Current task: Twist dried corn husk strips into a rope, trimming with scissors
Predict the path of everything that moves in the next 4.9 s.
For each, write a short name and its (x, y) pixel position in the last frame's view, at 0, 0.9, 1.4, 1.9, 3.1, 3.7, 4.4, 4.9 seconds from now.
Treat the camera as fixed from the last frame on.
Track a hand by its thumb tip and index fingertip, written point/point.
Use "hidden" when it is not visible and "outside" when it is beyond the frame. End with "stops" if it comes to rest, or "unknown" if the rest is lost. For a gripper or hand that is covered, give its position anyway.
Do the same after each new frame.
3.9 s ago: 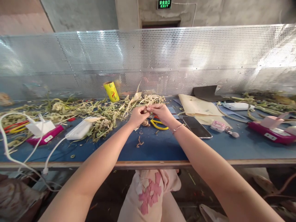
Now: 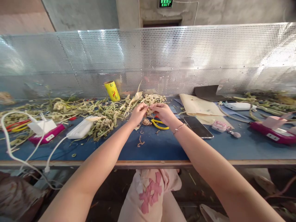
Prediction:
right hand: (149, 107)/(151, 108) (150, 106)/(150, 106) (152, 105)/(152, 104) (151, 106)/(152, 106) (154, 104)/(151, 104) (152, 105)/(153, 107) (154, 105)/(152, 107) (155, 103)/(154, 106)

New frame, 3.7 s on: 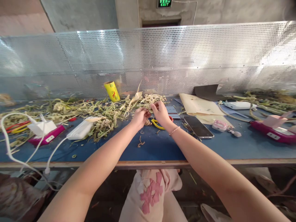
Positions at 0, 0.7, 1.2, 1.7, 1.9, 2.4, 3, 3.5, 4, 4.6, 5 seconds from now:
left hand: (148, 109)/(146, 110) (149, 109)/(148, 110) (151, 109)/(150, 110) (146, 107)/(147, 108) (146, 107)/(147, 108) (150, 108)/(150, 111) (150, 107)/(149, 105) (149, 107)/(150, 105) (148, 110)/(149, 108) (149, 111)/(153, 106) (151, 110)/(151, 104)
right hand: (152, 105)/(153, 107) (154, 105)/(152, 107) (155, 103)/(154, 106) (151, 103)/(155, 106) (152, 103)/(155, 106) (156, 101)/(158, 104) (153, 104)/(154, 107) (152, 104)/(154, 107) (150, 105)/(154, 108) (155, 100)/(158, 104) (154, 100)/(158, 104)

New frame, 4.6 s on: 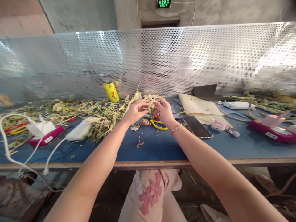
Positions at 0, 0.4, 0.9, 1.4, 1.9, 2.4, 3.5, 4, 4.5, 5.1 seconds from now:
left hand: (148, 112)/(152, 106) (150, 110)/(150, 105) (148, 108)/(152, 109) (151, 108)/(150, 108) (151, 108)/(149, 107) (150, 112)/(151, 101) (151, 111)/(148, 104) (152, 111)/(147, 107) (151, 112)/(148, 106) (150, 106)/(149, 107)
right hand: (154, 100)/(157, 104) (153, 100)/(157, 104) (153, 100)/(157, 105) (156, 100)/(158, 104) (154, 99)/(157, 104) (153, 101)/(156, 104) (154, 102)/(155, 105) (153, 102)/(155, 105) (153, 104)/(151, 105) (152, 107)/(148, 108)

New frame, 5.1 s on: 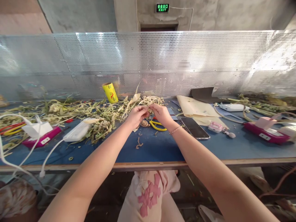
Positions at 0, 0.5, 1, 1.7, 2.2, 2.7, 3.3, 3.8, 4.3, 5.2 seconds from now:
right hand: (151, 108)/(147, 109) (151, 105)/(149, 107) (150, 105)/(151, 107) (150, 103)/(153, 107) (151, 105)/(156, 108) (150, 105)/(154, 109) (151, 104)/(156, 107) (154, 101)/(158, 106) (151, 104)/(154, 108) (146, 107)/(150, 110)

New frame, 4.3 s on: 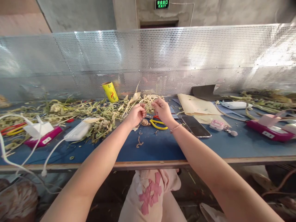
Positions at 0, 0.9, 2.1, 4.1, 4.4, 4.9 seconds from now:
twisted dried corn husk strip: (148, 107) (144, 108) (145, 107) (143, 107) stops
right hand: (151, 103)/(155, 106) (146, 105)/(150, 109) (147, 104)/(150, 109) (145, 106)/(150, 109) stops

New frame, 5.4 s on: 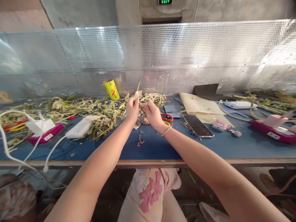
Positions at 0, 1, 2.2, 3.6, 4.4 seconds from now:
twisted dried corn husk strip: (142, 105) (147, 106) (148, 106) (147, 106) (143, 105)

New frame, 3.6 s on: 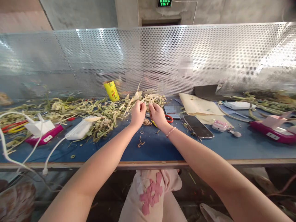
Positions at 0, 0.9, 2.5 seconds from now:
left hand: (146, 103)/(144, 108) (142, 100)/(142, 106) (141, 100)/(141, 105)

